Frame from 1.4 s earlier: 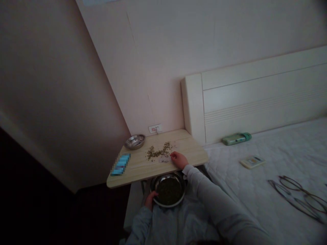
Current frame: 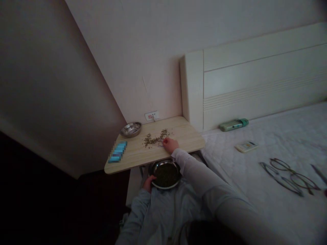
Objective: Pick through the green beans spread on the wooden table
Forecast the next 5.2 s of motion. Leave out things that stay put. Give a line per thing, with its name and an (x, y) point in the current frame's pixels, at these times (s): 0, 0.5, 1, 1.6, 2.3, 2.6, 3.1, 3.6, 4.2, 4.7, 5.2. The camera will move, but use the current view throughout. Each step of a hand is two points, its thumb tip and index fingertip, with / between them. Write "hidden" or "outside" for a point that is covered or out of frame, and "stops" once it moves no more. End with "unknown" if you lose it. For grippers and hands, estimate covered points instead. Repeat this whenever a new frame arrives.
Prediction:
steel bowl of green beans: (165, 174) (166, 174) (167, 175) (169, 177) (178, 175) (173, 173) (168, 175) stops
small clear plastic scraper: (161, 143) (164, 140) (164, 139) (170, 139) (171, 140) (170, 139) (170, 140) stops
right hand: (164, 143)/(163, 143) (172, 139)/(169, 135) (170, 140)/(167, 137) (176, 138)/(174, 135) (178, 137)/(176, 137) (176, 137)/(175, 137) (174, 139)/(173, 139) stops

